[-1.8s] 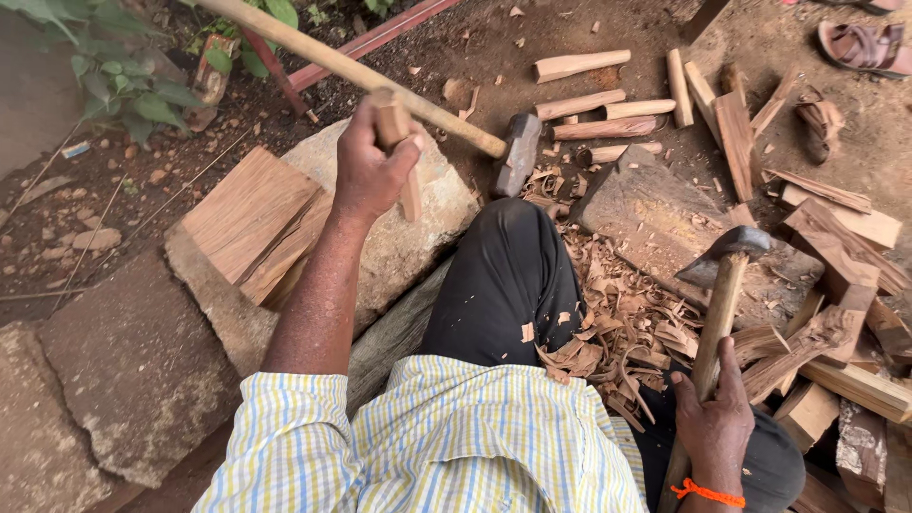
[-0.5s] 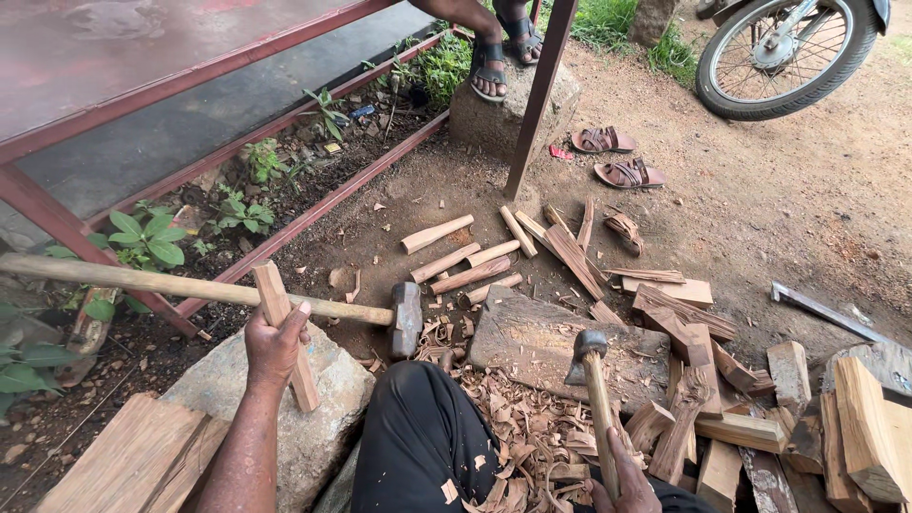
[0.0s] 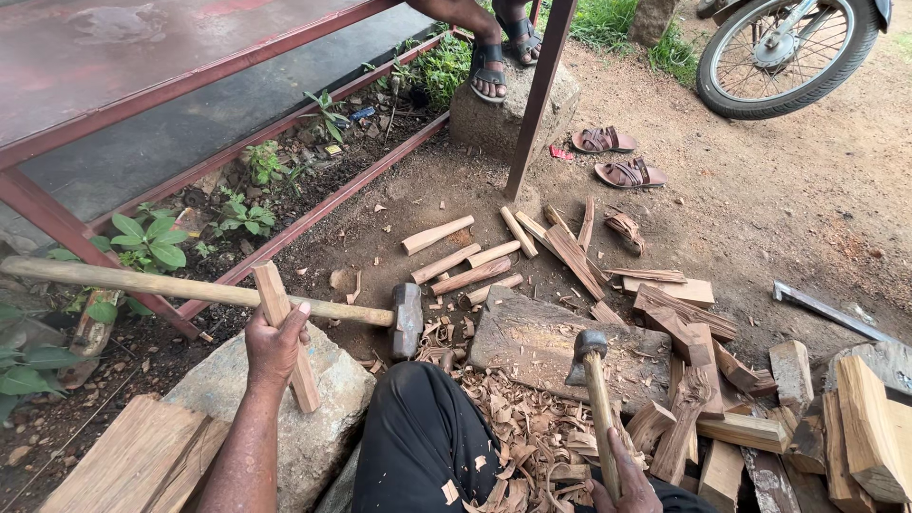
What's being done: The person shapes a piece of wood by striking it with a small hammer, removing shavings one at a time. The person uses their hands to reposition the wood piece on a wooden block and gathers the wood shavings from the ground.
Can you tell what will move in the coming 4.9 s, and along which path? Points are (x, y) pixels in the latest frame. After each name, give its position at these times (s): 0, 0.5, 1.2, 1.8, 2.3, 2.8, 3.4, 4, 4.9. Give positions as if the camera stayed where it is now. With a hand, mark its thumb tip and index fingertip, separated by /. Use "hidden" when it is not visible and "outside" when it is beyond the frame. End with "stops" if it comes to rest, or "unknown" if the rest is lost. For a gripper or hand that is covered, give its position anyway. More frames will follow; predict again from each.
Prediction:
squared wooden stick: (286, 336) (283, 337) (283, 339) (289, 342) (306, 318) (505, 282) (513, 291) (516, 295) (519, 303)
small adze hammer with wooden handle: (600, 403) (599, 404) (602, 403) (600, 405) (598, 402) (598, 418) (589, 410) (598, 417) (589, 371)
left hand: (306, 307)/(297, 309) (301, 307)/(291, 309) (302, 310)/(293, 310) (309, 316)/(298, 314) (327, 299)/(320, 297) (493, 253)/(517, 263) (506, 270)/(527, 275) (511, 271)/(530, 272) (500, 274)/(537, 289)
right hand: (587, 479)/(615, 428) (589, 481)/(614, 427) (590, 483)/(619, 431) (590, 482)/(617, 432) (589, 482)/(615, 432) (595, 501)/(613, 437) (579, 440)/(586, 375) (585, 441)/(595, 381) (581, 410)/(585, 335)

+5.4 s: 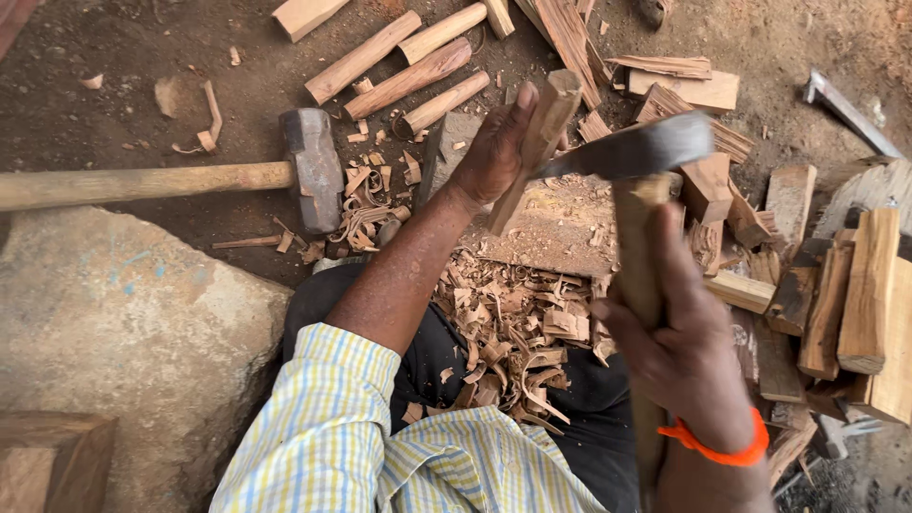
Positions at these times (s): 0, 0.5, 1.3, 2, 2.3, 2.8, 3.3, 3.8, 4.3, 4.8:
squared wooden stick: (533, 152) (528, 158) (535, 163) (535, 162) (539, 160) (530, 154) (527, 150) (523, 140) stops
small adze hammer with wooden handle: (646, 278) (591, 282) (779, 290) (606, 275) (797, 300) (801, 289) (797, 292) (776, 281) (751, 289) (716, 286)
left hand: (515, 99)/(562, 131) (514, 96)/(558, 121) (526, 109)/(567, 143) (524, 109)/(573, 110) (526, 106)/(566, 136) (512, 107)/(554, 140) (505, 101)/(554, 126) (499, 93)/(549, 120) (503, 90)/(542, 124) (496, 94)/(537, 122)
right hand: (607, 310)/(671, 214) (574, 310)/(602, 230) (626, 319)/(681, 237) (585, 304)/(628, 218) (634, 323)/(666, 264) (684, 327)/(742, 276) (642, 313)/(717, 238) (660, 321)/(775, 249) (655, 317)/(783, 255) (632, 315)/(727, 252)

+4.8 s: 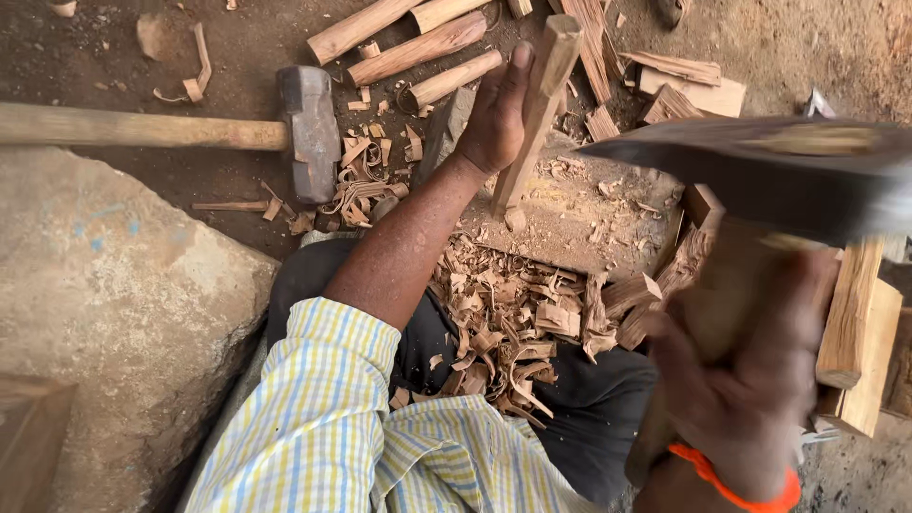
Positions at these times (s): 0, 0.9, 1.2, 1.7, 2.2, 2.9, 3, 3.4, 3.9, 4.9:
squared wooden stick: (536, 117) (536, 115) (525, 118) (521, 119) (535, 130) (532, 143) (531, 143) (524, 136) (502, 135) (564, 152)
small adze hammer with wooden handle: (734, 292) (628, 294) (551, 287) (554, 263) (682, 360) outside outside outside (594, 299) (669, 285)
left hand: (521, 65)/(555, 101) (514, 57)/(556, 94) (502, 59)/(549, 96) (497, 43)/(543, 65) (525, 82)/(547, 93) (520, 112)/(529, 111) (517, 108)/(526, 110) (508, 109)/(523, 103) (481, 72)/(517, 68) (564, 100)/(584, 145)
right hand: (644, 314)/(765, 261) (589, 320)/(652, 251) (535, 307)/(564, 238) (538, 292)/(573, 222) (765, 393)/(748, 368) outside outside outside (572, 355)/(592, 295) (627, 316)/(708, 237)

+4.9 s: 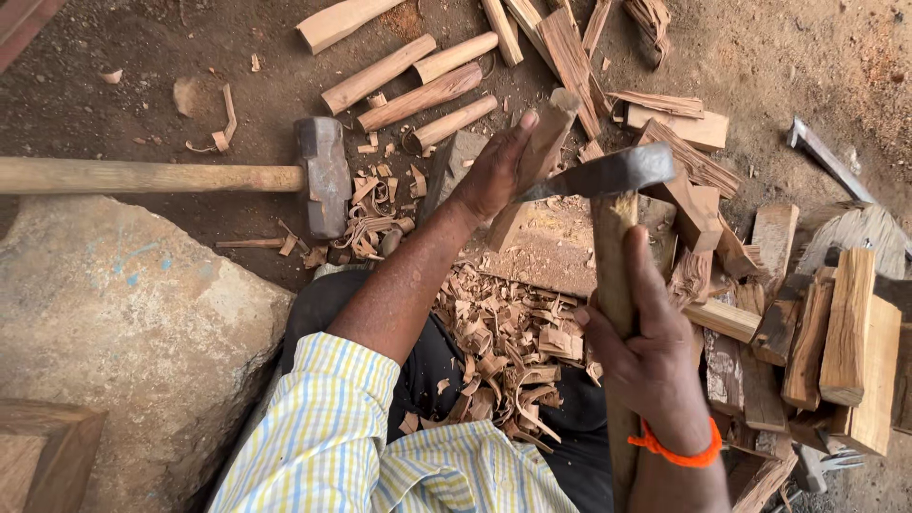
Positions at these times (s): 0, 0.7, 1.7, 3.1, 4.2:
squared wooden stick: (533, 168) (534, 170) (532, 160) (533, 143) (528, 139)
small adze hammer with wooden handle: (616, 278) (742, 302) (709, 302) (694, 301) (572, 286)
left hand: (526, 120)/(553, 162) (527, 124)/(548, 168) (517, 108)/(550, 147) (511, 95)/(520, 136) (501, 100)/(542, 114)
right hand: (592, 315)/(655, 234) (661, 344)/(784, 266) (637, 333)/(739, 264) (638, 325)/(727, 269) (563, 316)/(584, 246)

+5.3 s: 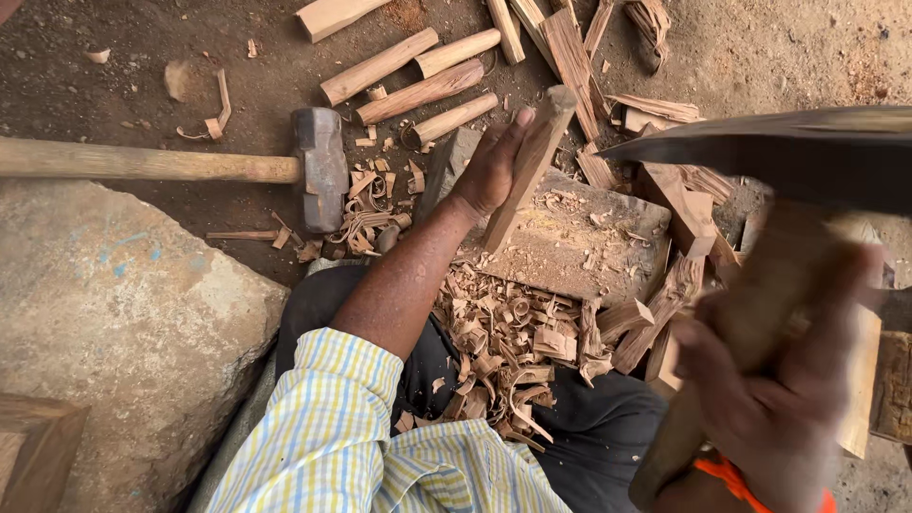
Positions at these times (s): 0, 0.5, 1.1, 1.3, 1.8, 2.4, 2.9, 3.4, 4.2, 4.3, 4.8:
squared wooden stick: (529, 170) (528, 170) (525, 164) (526, 162) (529, 161) (528, 149) (534, 156) (537, 156) (522, 160) (525, 168) (527, 170)
small adze hammer with wooden handle: (755, 292) (752, 307) (745, 314) (573, 292) (681, 294) (570, 290) (568, 293) (560, 298) (566, 302) (621, 296) (675, 286)
left hand: (521, 123)/(536, 169) (517, 121)/(536, 163) (509, 116)/(535, 157) (511, 116)/(540, 155) (510, 117)/(550, 142) (501, 112)/(540, 143) (509, 117)/(541, 149) (516, 112)/(533, 150) (500, 105)/(539, 147) (510, 115)/(542, 159) (518, 123)/(544, 169)
right hand: (678, 331)/(817, 253) (658, 339)/(791, 267) (651, 337)/(740, 267) (563, 315)/(587, 242) (612, 325)/(671, 257) (561, 318)/(592, 241) (560, 320)/(585, 251) (557, 320)/(588, 252) (554, 330)/(580, 254) (597, 332)/(640, 255) (635, 320)/(724, 243)

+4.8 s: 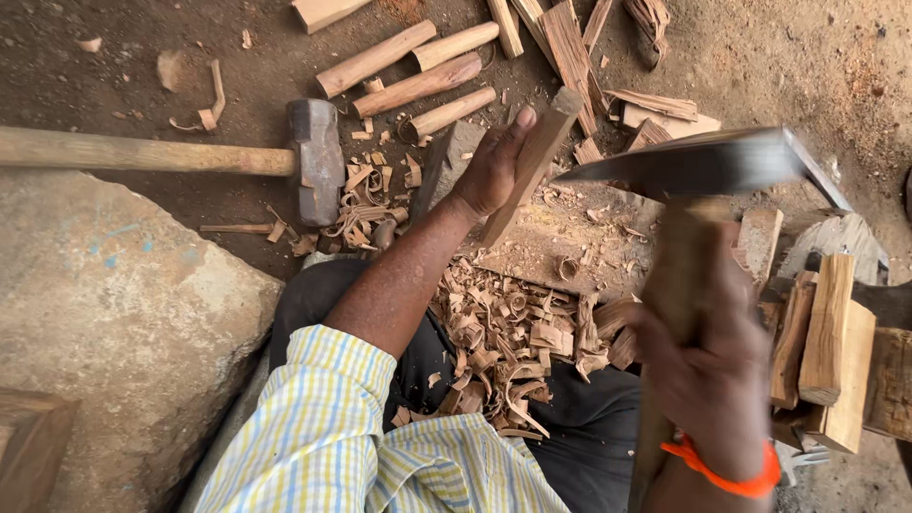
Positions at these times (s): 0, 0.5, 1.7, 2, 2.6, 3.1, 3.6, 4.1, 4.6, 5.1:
squared wooden stick: (530, 167) (533, 165) (529, 152) (526, 145) (527, 143) (524, 147) (520, 146) (523, 163) (531, 166) (528, 168)
small adze hammer with wooden handle: (678, 285) (671, 288) (673, 296) (655, 288) (682, 298) (647, 304) (603, 300) (561, 294) (604, 277) (619, 267)
left hand: (521, 119)/(547, 166) (523, 112)/(551, 156) (507, 101)/(541, 147) (508, 96)/(543, 136) (505, 97)/(540, 143) (504, 101)/(539, 140) (498, 97)/(536, 130) (509, 101)/(544, 141) (522, 119)/(553, 153) (523, 125)/(548, 160)
right hand: (637, 318)/(728, 241) (632, 321)/(725, 246) (614, 328)/(679, 259) (609, 318)/(675, 245) (630, 322)/(711, 267) (604, 323)/(660, 261) (574, 323)/(614, 260) (558, 327)/(568, 257) (591, 305)/(652, 218) (590, 303)/(652, 213)

